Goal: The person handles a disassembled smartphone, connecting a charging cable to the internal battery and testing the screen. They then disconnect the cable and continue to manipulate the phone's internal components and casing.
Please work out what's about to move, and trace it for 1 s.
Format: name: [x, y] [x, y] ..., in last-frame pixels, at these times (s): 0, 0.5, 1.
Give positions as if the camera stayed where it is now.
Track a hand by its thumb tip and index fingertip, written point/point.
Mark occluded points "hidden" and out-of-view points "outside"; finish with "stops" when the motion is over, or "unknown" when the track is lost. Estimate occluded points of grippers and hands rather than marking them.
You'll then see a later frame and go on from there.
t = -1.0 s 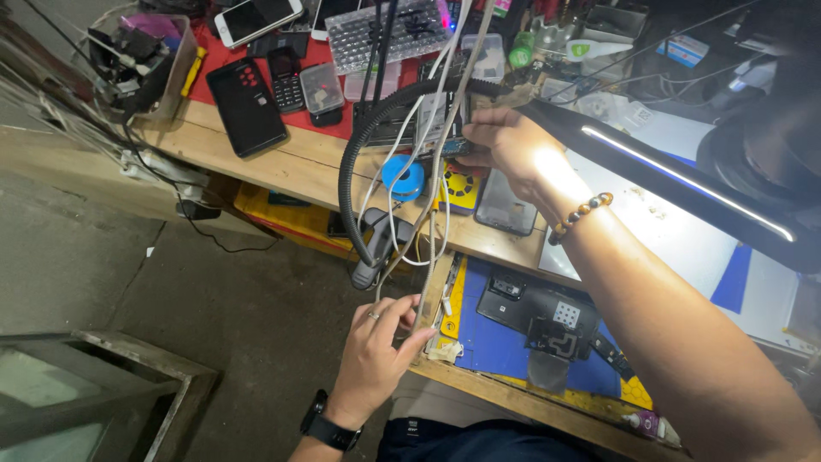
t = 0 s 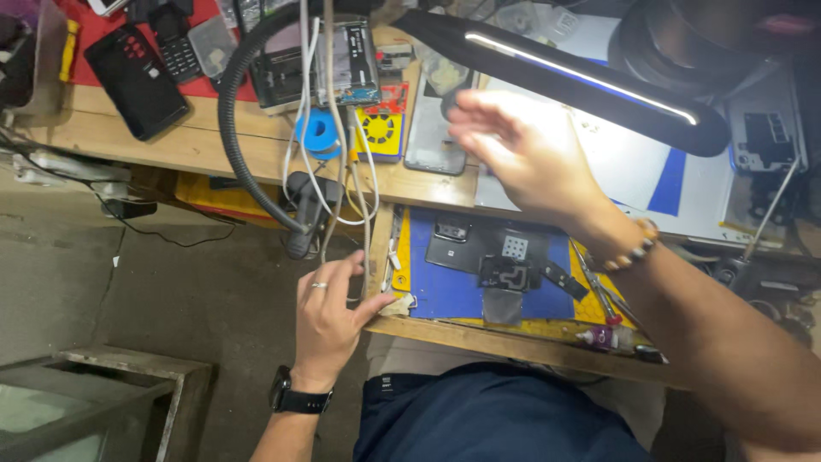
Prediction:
left hand: [391, 294]/[356, 259] [476, 295]/[486, 268] [486, 286]/[492, 264]
right hand: [469, 138]/[459, 105] [525, 297]/[527, 259] [565, 302]/[577, 277]

